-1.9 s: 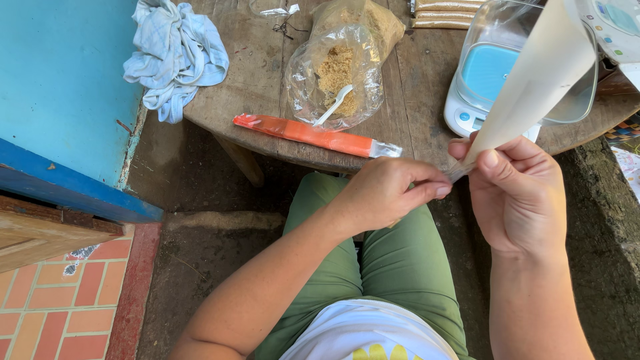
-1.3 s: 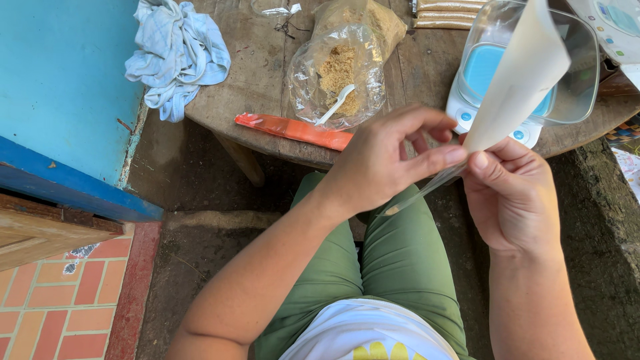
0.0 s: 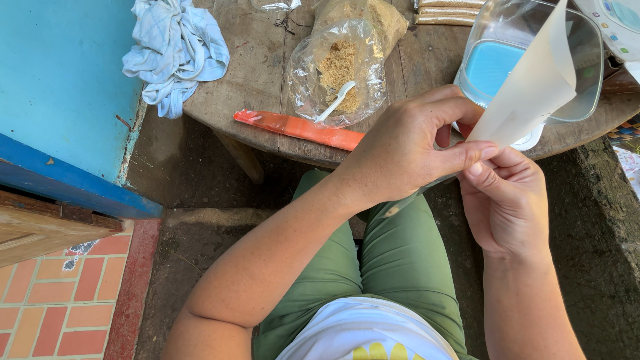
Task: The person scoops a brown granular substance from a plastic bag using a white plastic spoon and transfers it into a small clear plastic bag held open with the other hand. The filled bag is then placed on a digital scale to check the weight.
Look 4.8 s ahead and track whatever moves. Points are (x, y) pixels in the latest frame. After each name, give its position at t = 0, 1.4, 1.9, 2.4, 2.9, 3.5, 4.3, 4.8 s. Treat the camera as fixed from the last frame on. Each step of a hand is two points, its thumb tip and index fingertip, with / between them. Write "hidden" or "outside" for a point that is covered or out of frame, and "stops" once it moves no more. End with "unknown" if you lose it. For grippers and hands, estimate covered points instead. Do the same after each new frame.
white paper funnel: (528, 88) (465, 102) (462, 104) (460, 105) (460, 108) (437, 122) (405, 161) (411, 150)
narrow clear plastic bag: (412, 197) (407, 202) (403, 203) (399, 206) (401, 207) (403, 210) (401, 224) (404, 219)
white plastic spoon: (336, 102) (325, 89) (340, 96) (316, 91) (313, 98) (309, 105) (334, 122) (362, 128)
left hand: (496, 154)/(489, 127) (337, 92)/(328, 76) (346, 99)/(345, 90) (319, 86)/(317, 62) (336, 98)/(339, 78) (285, 101)/(286, 84) (295, 109)/(312, 82) (325, 120)/(344, 94)
right hand: (474, 163)/(470, 144) (440, 172)/(436, 160) (437, 172)/(435, 160) (436, 174)/(434, 162) (436, 176)/(434, 164) (431, 181)/(427, 170) (419, 203)/(414, 195) (424, 195)/(419, 185)

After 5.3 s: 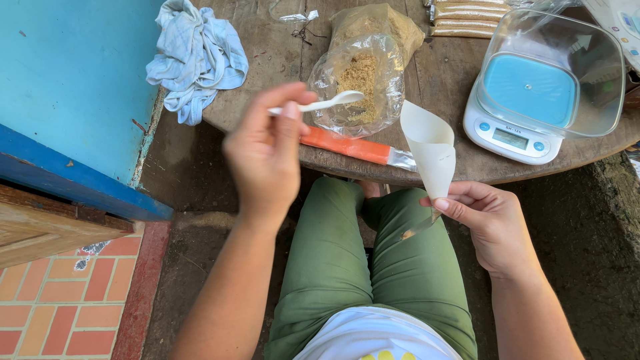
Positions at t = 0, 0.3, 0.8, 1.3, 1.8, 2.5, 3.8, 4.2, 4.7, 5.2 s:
white paper funnel: (430, 150) (457, 136) (456, 140) (479, 147) (503, 153) (503, 147) (485, 132) (486, 131) (480, 135) (481, 135)
white plastic spoon: (322, 104) (341, 114) (341, 114) (341, 114) (341, 114) (341, 114) (341, 114) (341, 113) (340, 93) (358, 89)
left hand: (295, 104)/(301, 88) (332, 121)/(336, 108) (416, 171)/(408, 137) (479, 204)/(465, 169) (488, 201)/(483, 175) (490, 201)/(481, 174) (328, 133)/(316, 108) (336, 126)/(328, 122) (331, 104)/(320, 101) (357, 108)/(348, 109)
right hand: (441, 201)/(437, 190) (450, 196)/(448, 182) (447, 202)/(444, 187) (458, 206)/(453, 185) (461, 204)/(460, 185) (464, 204)/(463, 184) (454, 198)/(454, 185) stops

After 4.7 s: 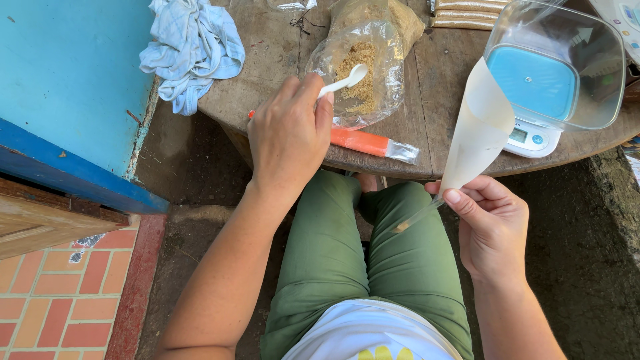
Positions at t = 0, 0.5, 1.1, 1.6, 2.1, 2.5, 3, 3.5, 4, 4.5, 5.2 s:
white paper funnel: (480, 128) (481, 128) (476, 125) (471, 127) (467, 128) (442, 139) (408, 171) (422, 160) (451, 140) (455, 137) (477, 131)
narrow clear plastic bag: (419, 215) (415, 217) (412, 217) (410, 219) (411, 217) (411, 221) (403, 234) (409, 227) (415, 224) (416, 223) (408, 224)
white plastic spoon: (338, 85) (356, 80) (338, 102) (329, 109) (327, 111) (314, 106) (349, 133) (370, 155) (332, 115) (347, 107) (356, 102)
left hand: (329, 97)/(317, 93) (355, 100)/(347, 101) (345, 117)/(328, 122) (313, 109)/(303, 130) (288, 113)/(289, 124) (250, 110)/(256, 118) (294, 115)/(286, 135) (338, 169)/(321, 155) (322, 123)/(311, 127) (342, 122)/(332, 116) (458, 190)/(451, 155)
right hand: (449, 193)/(450, 179) (451, 193)/(452, 179) (446, 193)/(447, 180) (443, 193)/(443, 180) (441, 194)/(442, 181) (434, 198)/(433, 185) (419, 218)/(415, 206) (428, 214)/(424, 200) (442, 202)/(440, 189) (444, 201)/(443, 187) (449, 197)/(450, 182)

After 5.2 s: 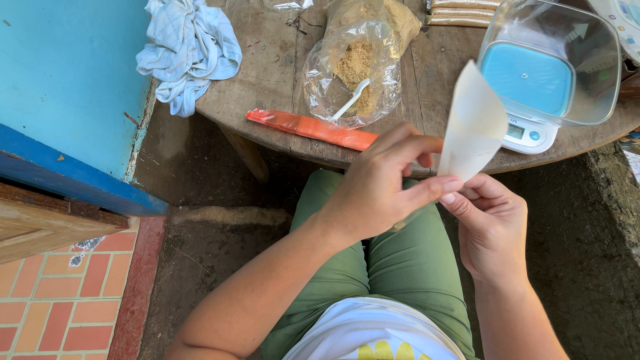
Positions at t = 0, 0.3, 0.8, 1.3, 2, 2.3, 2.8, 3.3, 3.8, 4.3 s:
white paper funnel: (473, 126) (518, 128) (524, 136) (517, 130) (509, 134) (490, 132) (485, 128) stops
narrow clear plastic bag: (406, 220) hidden hidden hidden hidden hidden (413, 211) stops
white plastic spoon: (350, 101) (350, 101) (350, 101) (350, 101) (350, 101) (350, 101) (350, 101) (349, 98) (335, 83) (352, 104)
left hand: (455, 185)/(447, 150) (492, 188)/(482, 157) (489, 184)/(482, 166) (487, 187)/(475, 168) (483, 188)/(470, 169) (457, 182)/(443, 163) (345, 125)/(333, 99) (341, 111)/(327, 108) (337, 96)/(329, 91) (351, 111)/(348, 108)
right hand: (446, 193)/(447, 177) (468, 192)/(466, 166) (464, 195)/(467, 180) (464, 195)/(465, 176) (459, 196)/(460, 181) (451, 198)/(451, 183) (445, 193)/(447, 180) stops

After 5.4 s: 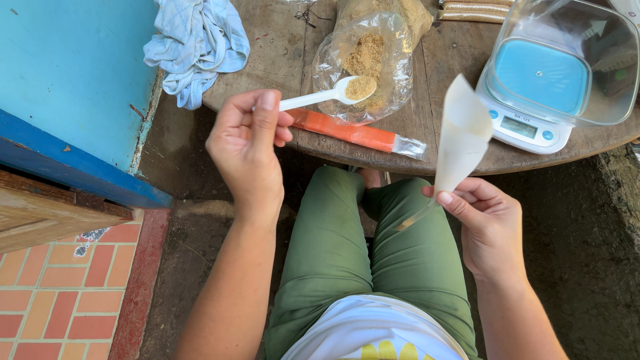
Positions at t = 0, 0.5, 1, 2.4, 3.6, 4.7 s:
white paper funnel: (461, 136) (424, 159) (431, 159) (483, 132) (533, 131) (531, 129)
white plastic spoon: (322, 97) (360, 116) (407, 150) (365, 96) stops
left hand: (268, 98)/(273, 98) (288, 91)/(299, 94) (374, 142)/(378, 132) (355, 119)/(352, 110) (492, 186)/(484, 166) (490, 187)/(477, 167)
right hand: (443, 195)/(443, 183) (430, 204)/(430, 193) (435, 207)/(433, 194) (455, 196)/(459, 182) (469, 188)/(472, 168) (464, 187)/(467, 175)

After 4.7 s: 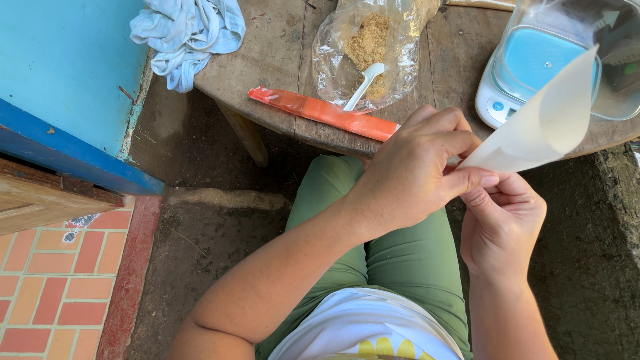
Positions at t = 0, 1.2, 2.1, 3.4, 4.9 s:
white paper funnel: (540, 122) (546, 103) (518, 115) (500, 117) (434, 159)
narrow clear plastic bag: hidden (423, 204) (422, 203) (413, 209) (413, 225)
white plastic spoon: (363, 88) (363, 88) (350, 49) (328, 89) (447, 130)
left hand: (494, 182)/(481, 161) (402, 106)/(390, 90) (360, 68)/(340, 67) (288, 81)/(286, 111) (409, 137)/(384, 120)
right hand: (466, 181)/(470, 169) (482, 175)/(479, 165) (465, 182)/(465, 169) (455, 187)/(454, 173) (437, 211)/(434, 199)

